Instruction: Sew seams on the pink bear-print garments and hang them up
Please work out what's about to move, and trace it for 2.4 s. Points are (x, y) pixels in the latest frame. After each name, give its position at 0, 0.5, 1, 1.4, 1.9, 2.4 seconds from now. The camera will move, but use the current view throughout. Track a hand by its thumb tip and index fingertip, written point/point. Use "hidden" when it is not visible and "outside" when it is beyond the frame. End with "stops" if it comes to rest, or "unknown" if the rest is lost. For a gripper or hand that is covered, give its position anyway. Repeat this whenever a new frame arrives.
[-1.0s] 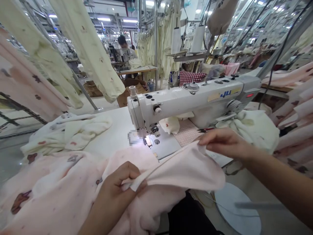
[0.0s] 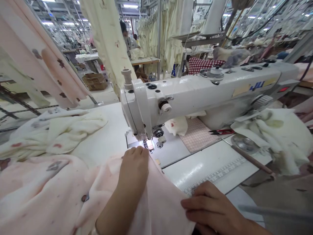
pink bear-print garment: (90, 199) (83, 186) (103, 184) (108, 192) (85, 177) (85, 175)
left hand: (147, 156)/(148, 157) (151, 164)/(149, 150) (151, 173)/(151, 161) (156, 189)/(157, 167) (136, 152)/(136, 138) (133, 150)/(129, 138)
right hand: (197, 218)/(187, 216) (191, 213)/(181, 210) (190, 203)/(182, 201) (191, 206)/(182, 201) (158, 170)/(154, 170) (151, 164)/(146, 158)

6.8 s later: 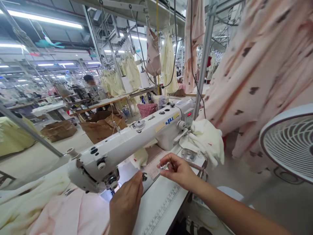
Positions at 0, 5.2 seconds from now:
nearly empty metal bobbin: (163, 167) (157, 160)
right hand: (160, 172)/(161, 165) (172, 166)/(169, 163)

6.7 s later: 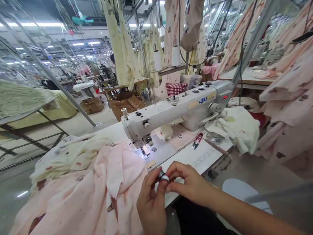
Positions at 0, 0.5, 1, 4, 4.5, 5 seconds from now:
metal bobbin case: (161, 175) (163, 179) (158, 181) hidden hidden hidden
nearly empty metal bobbin: (180, 136) (180, 136) (180, 136) (184, 183) (181, 193) (164, 189)
left hand: (162, 180)/(156, 170) (164, 188)/(157, 175) (158, 183)/(153, 176) (184, 191)/(180, 182) (181, 192)/(180, 188) (166, 191)/(158, 182)
right hand: (165, 192)/(167, 180) (166, 182)/(169, 184) (166, 168)/(169, 172) (190, 187)/(188, 178) (189, 187)/(189, 193) (194, 145)/(190, 144)

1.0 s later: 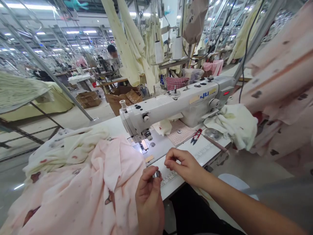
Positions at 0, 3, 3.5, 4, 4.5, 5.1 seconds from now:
red thread snips: (196, 136) (196, 136) (196, 136) (193, 137) (189, 155) (176, 177)
nearly empty metal bobbin: (179, 131) (183, 177) (180, 186) (163, 182) (165, 179) (168, 183)
left hand: (158, 176)/(152, 170) (183, 185)/(180, 176) (180, 185)/(179, 182) (165, 185)/(158, 176) (165, 181)/(163, 177) (166, 184)/(168, 179)
right hand: (165, 161)/(169, 166) (190, 180)/(188, 172) (189, 181)/(189, 186) (194, 141)/(189, 139) (192, 151)/(188, 152) (182, 170)/(181, 174)

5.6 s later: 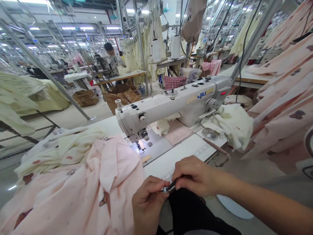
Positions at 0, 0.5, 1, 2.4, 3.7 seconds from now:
red thread snips: (173, 185) (175, 180) (187, 182) (188, 193) (179, 145)
nearly empty metal bobbin: (164, 189) (163, 182) (162, 182) (144, 184) hidden
left hand: (166, 192)/(164, 187) (166, 186)/(163, 180) (163, 186)/(161, 180) (147, 187)/(140, 180) (177, 89)/(175, 93)
right hand: (176, 184)/(175, 185) (171, 183)/(173, 184) (172, 185)/(169, 170) (204, 198)/(200, 204) (213, 98)/(209, 96)

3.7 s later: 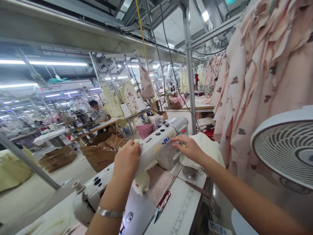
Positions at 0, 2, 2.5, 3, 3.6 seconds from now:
right hand: (173, 144)/(171, 141) (139, 147)/(138, 147) (141, 149)/(141, 149) (156, 171)/(157, 172) (132, 138)/(130, 137)

